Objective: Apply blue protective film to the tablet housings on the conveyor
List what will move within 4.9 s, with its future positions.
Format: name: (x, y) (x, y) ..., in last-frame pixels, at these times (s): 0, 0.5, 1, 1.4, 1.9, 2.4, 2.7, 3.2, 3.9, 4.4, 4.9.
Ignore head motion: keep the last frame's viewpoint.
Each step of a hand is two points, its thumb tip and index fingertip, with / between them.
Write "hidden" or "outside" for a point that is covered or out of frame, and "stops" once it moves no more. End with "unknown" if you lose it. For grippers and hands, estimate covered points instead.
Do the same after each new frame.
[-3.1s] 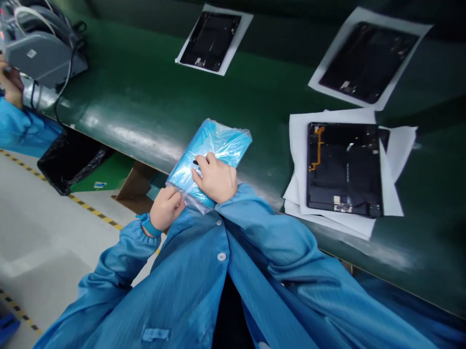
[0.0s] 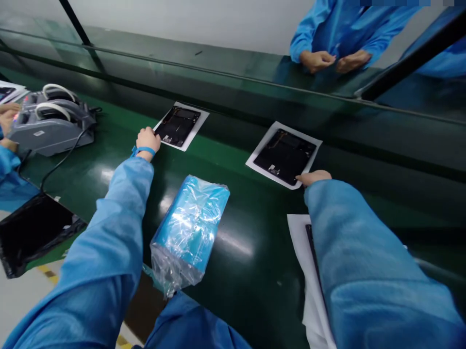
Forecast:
clear plastic bag of blue films: (191, 229) (191, 229) (191, 229) (191, 229) (191, 229) (194, 214) (196, 222) (194, 231) (197, 223) (203, 225) (203, 231)
black tablet housing on white sheet: hidden (340, 168) (384, 295) outside outside hidden hidden hidden hidden hidden hidden
black tablet housing on white sheet: (177, 126) (192, 131) (216, 138) outside (346, 277) (356, 273) stops

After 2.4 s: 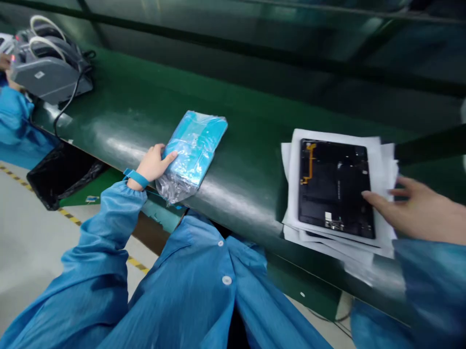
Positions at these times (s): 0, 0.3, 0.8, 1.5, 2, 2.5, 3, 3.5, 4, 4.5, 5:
clear plastic bag of blue films: (192, 153) (192, 153) (190, 157) (195, 159) (200, 159) (199, 161) (199, 160) (200, 161) (201, 161) (184, 145) (136, 122)
stack of blue film sheets: hidden hidden hidden hidden hidden hidden hidden hidden hidden (225, 151) (209, 150)
left hand: (172, 155)/(163, 148) (177, 187)/(168, 171) (149, 184)/(142, 184) (182, 120)/(174, 117) (182, 126)/(171, 138) (184, 136)/(176, 144) (179, 141)/(169, 153) (180, 140)/(169, 152) (180, 142)/(173, 152) (156, 127)/(153, 137) (114, 104)/(106, 113)
right hand: (355, 185)/(374, 179) (189, 198)/(203, 175) (223, 178)/(226, 165) (202, 195)/(200, 187) (212, 182)/(222, 175) (216, 173)/(216, 173) (217, 174)/(226, 170) (220, 169)/(229, 164) (219, 166)/(222, 168) (222, 148)/(227, 149) (211, 154)/(217, 150)

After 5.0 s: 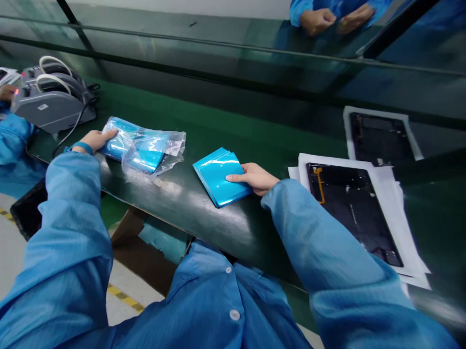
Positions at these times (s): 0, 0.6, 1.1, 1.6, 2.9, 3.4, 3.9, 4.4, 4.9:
stack of tablet housings and white sheets: (357, 215) (357, 215) (357, 215) (357, 215) (361, 240) (385, 253) (414, 267) stops
black tablet housing on white sheet: (352, 207) (352, 207) (352, 207) (352, 207) (348, 222) (378, 236) (413, 252) stops
black tablet housing on white sheet: (382, 139) (382, 139) (382, 139) (382, 139) (334, 116) (302, 209) (294, 206) stops
stack of blue film sheets: (221, 176) (234, 187) (218, 182) (196, 171) (193, 172) (193, 172) (195, 172) (189, 173) (183, 170)
left hand: (120, 131)/(111, 139) (223, 206)/(231, 161) (205, 199)/(210, 157) (180, 185)/(188, 143) (309, 116)/(296, 112) (247, 211)/(248, 205) (206, 179)/(196, 176) (174, 166)/(161, 172) (174, 164)/(164, 170)
right hand: (224, 181)/(227, 175) (233, 184)/(232, 168) (231, 180)/(230, 181) (222, 183)/(226, 170) (415, 240)/(403, 240) unknown

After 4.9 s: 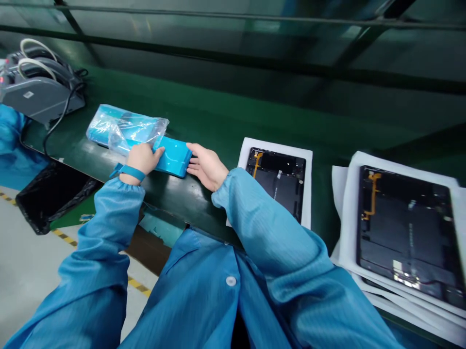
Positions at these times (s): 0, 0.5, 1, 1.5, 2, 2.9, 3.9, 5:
black tablet housing on white sheet: (277, 182) (277, 182) (259, 185) (262, 189) (262, 189) (262, 189) (267, 180) (267, 178)
translucent blue film sheet: hidden hidden (157, 133) (178, 209) (97, 242) (200, 228) (272, 188) (273, 189)
left hand: (162, 151)/(153, 158) (185, 161)/(173, 159) (155, 144)/(152, 147) (184, 218)/(181, 222) (90, 253)/(91, 261) (185, 229)/(197, 224) (236, 208)/(231, 202) (238, 206)/(231, 202)
right hand: (188, 143)/(188, 150) (258, 189)/(257, 175) (287, 195)/(292, 180) (170, 230)/(173, 202) (163, 234)/(160, 237) (217, 232)/(205, 226) (284, 188)/(291, 192) (283, 190)/(291, 191)

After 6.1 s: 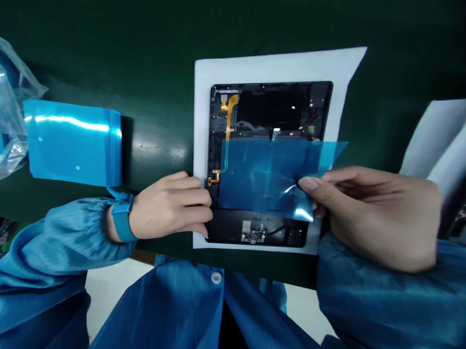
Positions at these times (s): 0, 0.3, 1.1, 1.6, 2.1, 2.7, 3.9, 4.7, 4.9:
black tablet housing on white sheet: (266, 164) (264, 167) (255, 169) (255, 169) (255, 169) (255, 169) (264, 184) hidden hidden
translucent blue film sheet: (272, 177) (270, 176) (274, 185) (292, 198) (279, 194) (267, 194) (286, 207) hidden hidden
left hand: (214, 233)/(205, 216) (214, 233)/(205, 216) (220, 193)/(231, 180) (254, 177)/(289, 172) (234, 198)/(249, 151) (217, 224)/(222, 135) (249, 79)/(244, 50) (221, 119)/(213, 90) (220, 131)/(214, 105)
right hand: (296, 180)/(307, 182) (293, 178)/(300, 181) (281, 182)/(300, 165) (345, 183)/(347, 175) (249, 203)/(242, 175) (229, 216)/(232, 167) (305, 198)/(313, 169) outside outside

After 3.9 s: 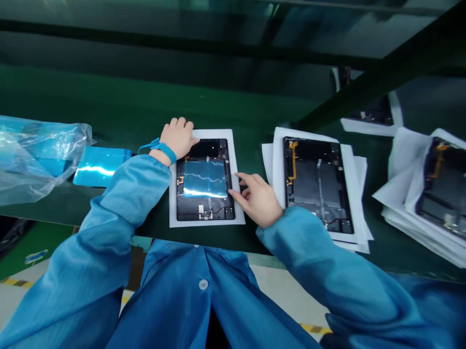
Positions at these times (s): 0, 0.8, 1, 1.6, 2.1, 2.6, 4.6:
black tablet housing on white sheet: (317, 183) (317, 183) (317, 183) (312, 181) (314, 177) (194, 187) (186, 190)
black tablet housing on white sheet: (205, 179) (196, 71) (188, 80) stops
translucent blue film sheet: (205, 179) (196, 71) (188, 81) stops
left hand: (195, 138)/(192, 128) (180, 152)/(177, 142) (183, 158)/(180, 148) (291, 183)/(276, 189) (280, 181)/(280, 182) (158, 186)/(149, 191) (114, 249)/(106, 256)
right hand: (231, 189)/(233, 175) (216, 83)/(221, 88) (229, 89)/(235, 87) (348, 179)/(348, 180) (348, 175)/(345, 176) (220, 182)/(220, 176) (127, 277)/(127, 273)

